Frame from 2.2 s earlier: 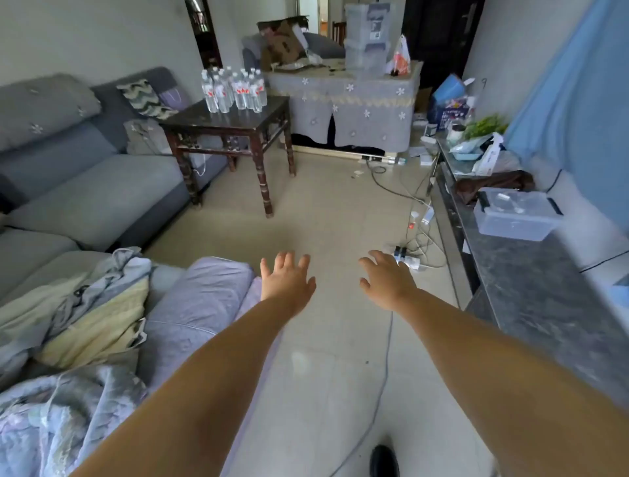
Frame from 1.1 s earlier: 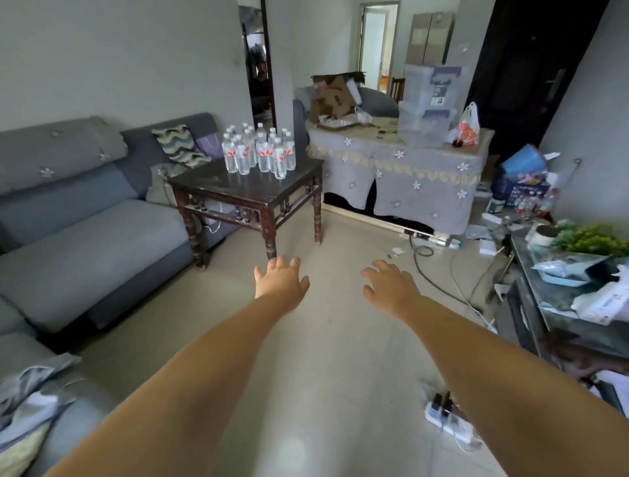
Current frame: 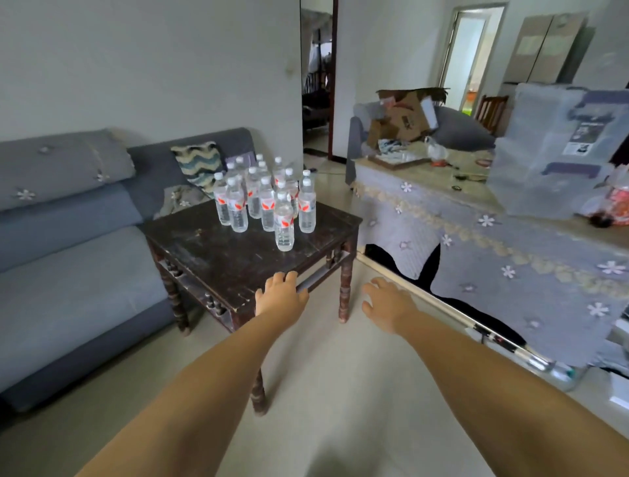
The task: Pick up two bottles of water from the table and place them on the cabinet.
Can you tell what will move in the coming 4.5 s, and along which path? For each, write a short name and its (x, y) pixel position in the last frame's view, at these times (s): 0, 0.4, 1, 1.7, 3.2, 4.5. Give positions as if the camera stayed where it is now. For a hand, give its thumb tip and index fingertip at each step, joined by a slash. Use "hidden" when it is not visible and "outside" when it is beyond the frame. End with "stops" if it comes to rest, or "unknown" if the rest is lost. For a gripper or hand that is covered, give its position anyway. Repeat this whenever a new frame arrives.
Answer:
clear water bottle with red label: (284, 225) (284, 225) (284, 221) (290, 224) (464, 334) hidden
clear water bottle with red label: (307, 207) (307, 207) (307, 207) (309, 208) (502, 404) hidden
left hand: (303, 288)/(293, 274) (296, 224)/(288, 218) (297, 219)/(274, 215) (300, 221)/(285, 220) (472, 343)/(476, 341) unknown
right hand: (364, 299)/(364, 291) (344, 227)/(345, 223) (313, 216)/(321, 208) (303, 208)/(311, 204) (494, 368)/(535, 408) unknown

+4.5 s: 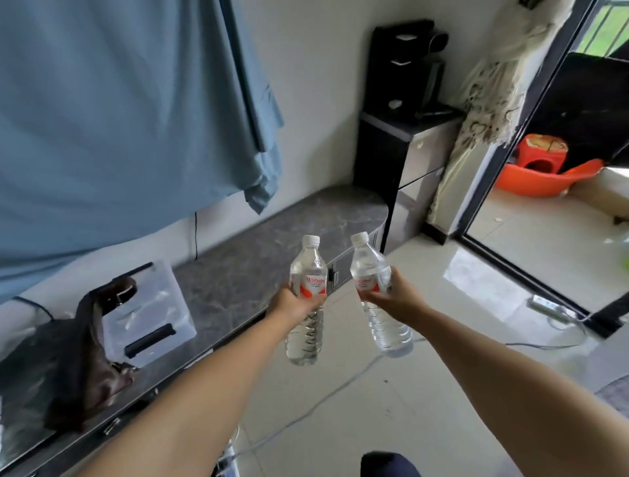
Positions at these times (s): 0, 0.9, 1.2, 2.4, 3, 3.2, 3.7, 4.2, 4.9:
clear water bottle with red label: (307, 300) (356, 185) (345, 165) (332, 169) (332, 170) (332, 170) hidden hidden hidden
clear water bottle with red label: (379, 295) (398, 173) (377, 153) (344, 170) (344, 165) (344, 165) hidden hidden hidden
left hand: (326, 297)/(311, 292) (370, 181)/(357, 186) (355, 163)/(343, 166) (341, 173)/(324, 172) (332, 159)/(324, 166) (322, 171)/(312, 177) (317, 267)/(310, 284) (352, 447)/outside outside
right hand: (359, 295)/(370, 284) (386, 177)/(396, 174) (369, 155)/(378, 158) (343, 177)/(349, 170) (349, 162)/(353, 166) (337, 166)/(339, 169) (305, 239)/(293, 240) (291, 382)/(283, 385) outside

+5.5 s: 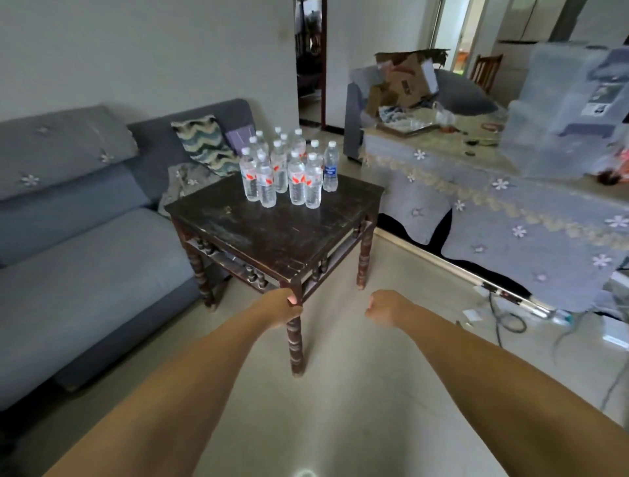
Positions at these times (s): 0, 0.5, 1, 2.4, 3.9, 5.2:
clear water bottle with red label: (297, 179) (297, 179) (297, 179) (379, 202) outside hidden
clear water bottle with red label: (313, 182) (313, 182) (313, 182) (412, 207) outside hidden
left hand: (301, 308)/(293, 303) (305, 225)/(298, 225) (304, 196)/(292, 189) (389, 203)/(379, 206) outside unknown
right hand: (367, 308)/(375, 304) (351, 221)/(354, 226) (324, 195)/(332, 182) (401, 204)/(415, 205) outside unknown

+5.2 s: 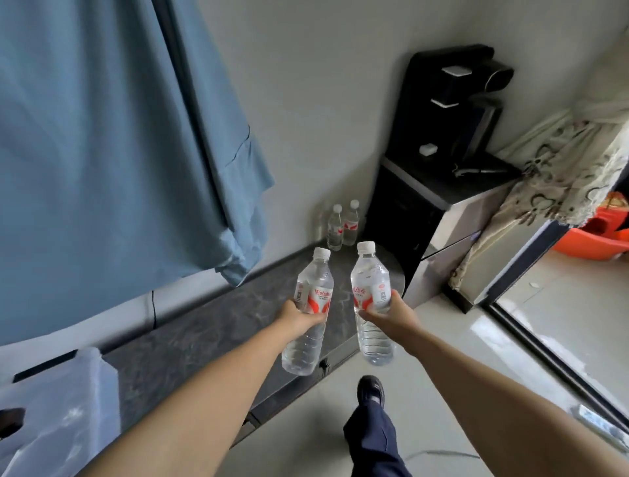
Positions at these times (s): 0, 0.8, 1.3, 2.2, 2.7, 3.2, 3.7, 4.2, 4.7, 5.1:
clear water bottle with red label: (309, 312) (309, 237) (305, 245) stops
clear water bottle with red label: (371, 304) (330, 234) (323, 236) stops
left hand: (328, 314)/(307, 306) (323, 240)/(310, 237) (317, 249)/(301, 244) (326, 230)/(311, 225) (291, 268)/(272, 268) outside unknown
right hand: (355, 313)/(373, 299) (325, 243)/(331, 237) (315, 243)/(326, 234) (353, 223)/(350, 218) (320, 246)/(316, 247) (254, 457)/(244, 453) outside unknown

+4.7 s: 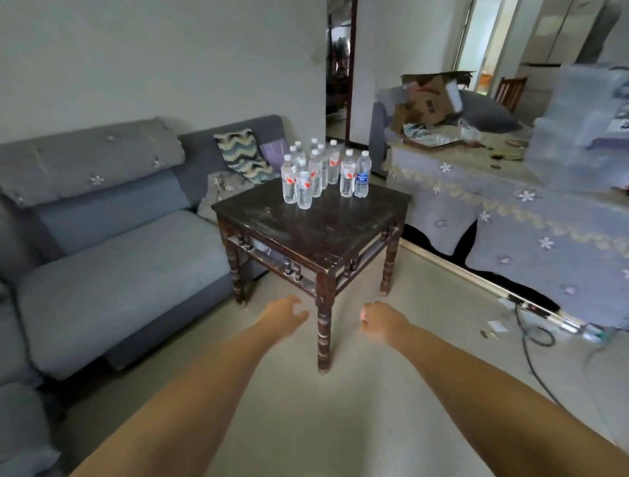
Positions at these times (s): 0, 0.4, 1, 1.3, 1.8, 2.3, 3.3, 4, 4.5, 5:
clear water bottle with red label: (289, 180) (289, 180) (289, 180) (289, 180) (290, 179) (303, 180) (348, 291) outside outside hidden
clear water bottle with red label: (304, 185) (304, 185) (304, 185) (304, 185) (304, 184) (320, 187) (341, 349) outside hidden hidden
left hand: (307, 310)/(300, 301) (274, 242)/(272, 242) (274, 185)/(270, 187) (280, 186)/(277, 186) (296, 186)/(287, 180) (308, 184)/(304, 182) (349, 301)/(362, 296) outside outside unknown
right hand: (363, 318)/(364, 315) (318, 252)/(321, 254) (305, 190)/(306, 193) (300, 193)/(309, 188) (294, 188)/(308, 182) (313, 185)/(326, 187) (342, 333)/(357, 362) outside unknown

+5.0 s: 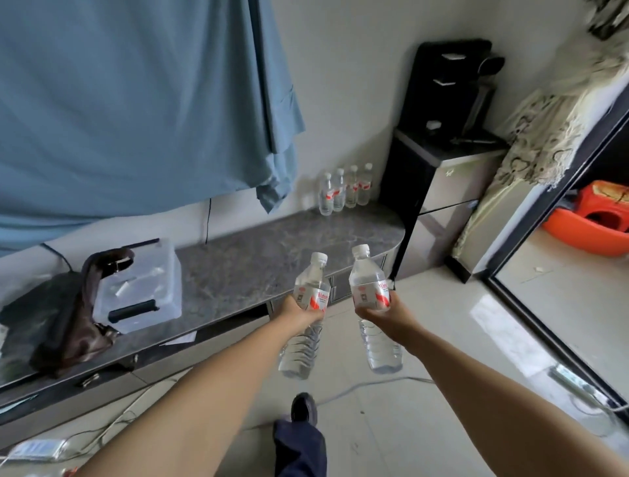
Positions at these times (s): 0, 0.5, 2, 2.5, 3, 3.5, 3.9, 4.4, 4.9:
clear water bottle with red label: (306, 316) (342, 214) (365, 195) (366, 189) (366, 189) hidden hidden hidden hidden
clear water bottle with red label: (374, 310) (393, 215) (380, 184) (380, 186) (380, 186) hidden hidden hidden hidden
left hand: (326, 312)/(311, 304) (355, 214)/(343, 213) (370, 200)/(360, 197) (364, 194)/(349, 188) (327, 196)/(320, 199) (284, 334)/(273, 346) outside outside unknown
right hand: (354, 313)/(363, 304) (379, 215)/(389, 221) (371, 190)/(380, 188) (383, 191)/(389, 189) (338, 190)/(335, 192) (298, 286)/(284, 289) (249, 457)/(231, 459) outside unknown

